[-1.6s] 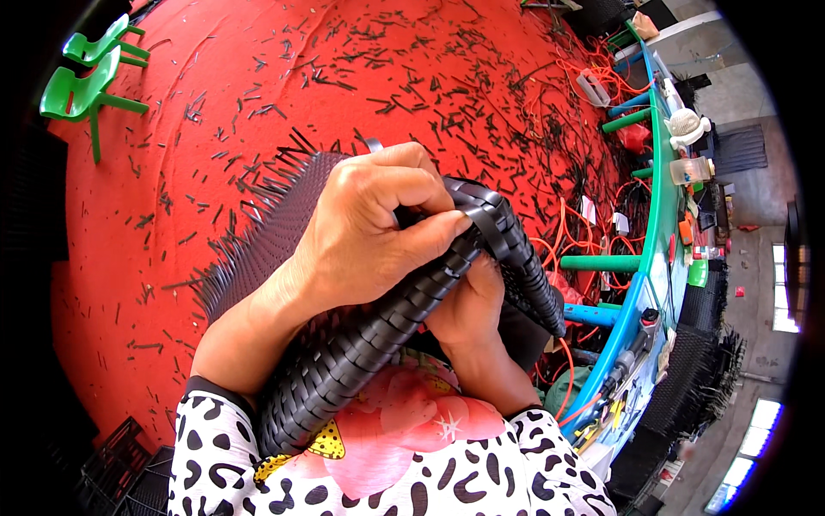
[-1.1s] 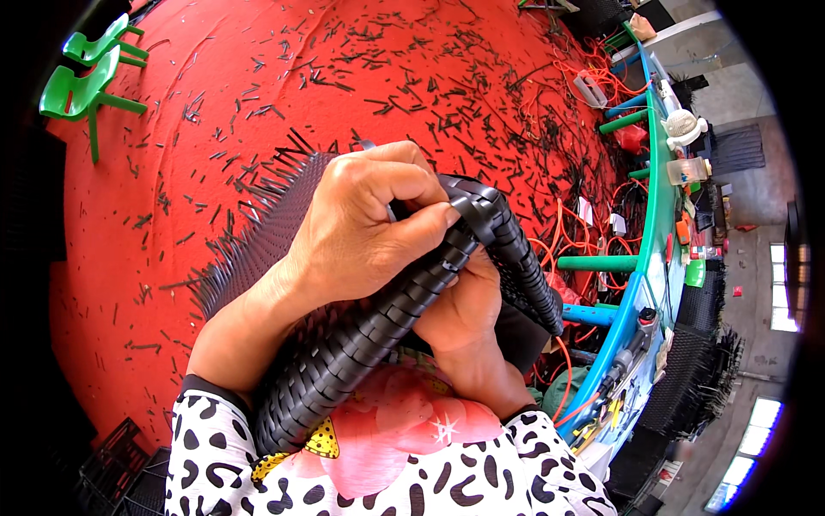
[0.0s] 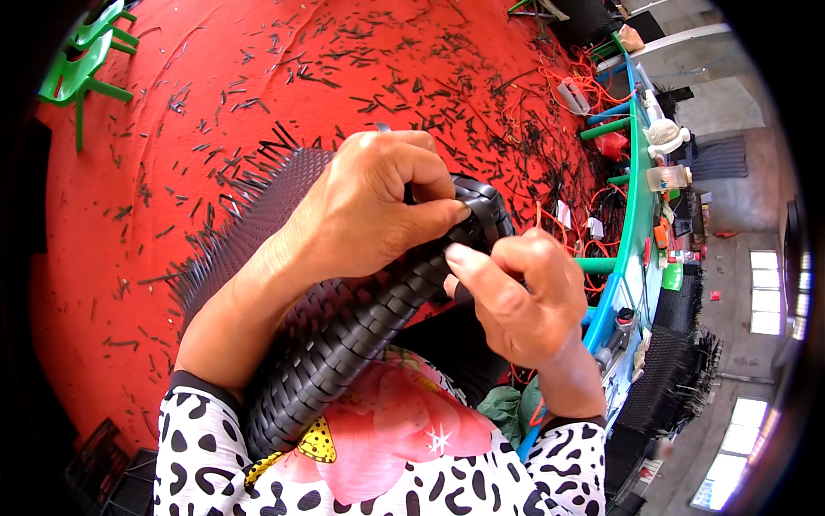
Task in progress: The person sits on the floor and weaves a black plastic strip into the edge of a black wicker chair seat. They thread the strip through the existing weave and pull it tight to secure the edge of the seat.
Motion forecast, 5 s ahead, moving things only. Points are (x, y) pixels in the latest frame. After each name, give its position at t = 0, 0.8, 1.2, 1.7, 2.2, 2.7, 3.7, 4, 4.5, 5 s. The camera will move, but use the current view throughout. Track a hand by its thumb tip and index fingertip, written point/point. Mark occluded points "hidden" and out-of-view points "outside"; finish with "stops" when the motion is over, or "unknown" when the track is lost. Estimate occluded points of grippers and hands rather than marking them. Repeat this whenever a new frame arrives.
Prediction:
black wicker chair seat: (346, 294) (340, 292) (338, 292) (333, 280) (322, 265) (324, 261) (335, 271) stops
black plastic strip: (477, 214) (479, 204) (465, 210) (451, 203) (444, 190) (450, 192) (462, 201) (467, 207) stops
left hand: (444, 212)/(432, 209) (448, 209)/(435, 207) (432, 221)/(438, 205) (412, 216)/(428, 200) (407, 201)/(428, 186) (413, 211)/(429, 196) (437, 292)/(444, 203) (434, 302)/(451, 214) (431, 310)/(457, 217) (434, 308)/(456, 219)
right hand: (471, 283)/(458, 259) (497, 235)/(472, 222) (495, 237)/(477, 219) (500, 237)/(483, 209) (495, 227)/(480, 200) (495, 229)/(481, 203) (493, 220)/(479, 208) (498, 230)/(479, 212) (496, 224)/(482, 206) (494, 232)/(480, 213)

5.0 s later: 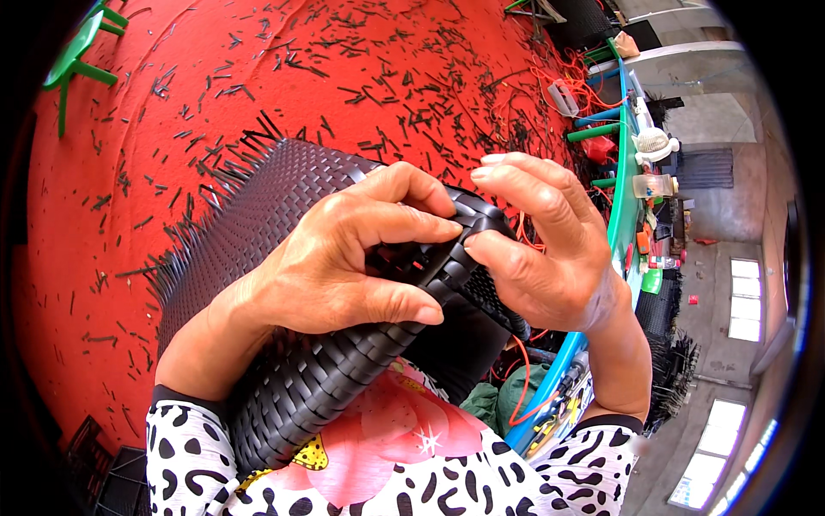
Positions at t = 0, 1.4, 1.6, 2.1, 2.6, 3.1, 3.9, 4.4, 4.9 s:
black wicker chair seat: (330, 292) (306, 283) (311, 276) (319, 273) (315, 276) (345, 284) (354, 277) stops
black plastic strip: (467, 226) (419, 209) (379, 208) (454, 210) (461, 209) (479, 211) (479, 219) (481, 217) (483, 224)
left hand: (432, 331)/(458, 237) (423, 301)/(457, 241) (390, 299)/(421, 256) (428, 282)/(453, 224) (422, 302)/(462, 234) (417, 302)/(464, 234) (428, 309)/(460, 236) (422, 308)/(462, 231) (418, 306)/(460, 233)
right hand: (494, 250)/(483, 233) (493, 234)/(497, 226) (491, 234)/(493, 221) (488, 244)/(485, 212) (491, 235)/(491, 220) (503, 221)/(496, 213) (487, 253)/(486, 228) (496, 240)/(480, 233) (488, 257)/(488, 234)

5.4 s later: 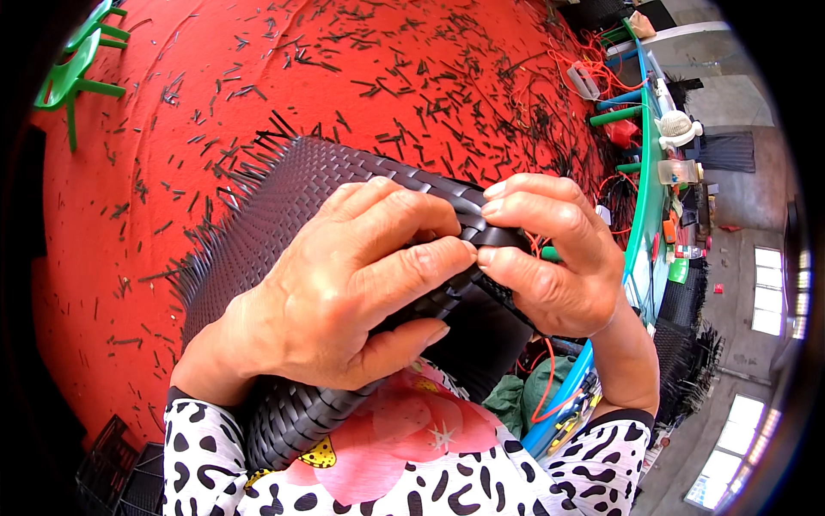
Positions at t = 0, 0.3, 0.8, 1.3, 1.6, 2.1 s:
black wicker chair seat: (351, 290) (355, 294) (357, 290) (355, 287) (355, 292) (381, 319)
black plastic strip: (495, 236) (496, 223) (467, 214) (463, 218) (464, 220) (479, 220)
left hand: (429, 327)/(468, 246) (427, 340)/(464, 248) (428, 353)/(466, 250) (431, 358)/(461, 253) (428, 355)/(462, 252) (437, 360)/(463, 264)
right hand: (496, 270)/(492, 247) (517, 232)/(501, 231) (502, 224)/(480, 199) (487, 243)/(475, 205) (487, 246)/(475, 206) (509, 225)/(479, 208)

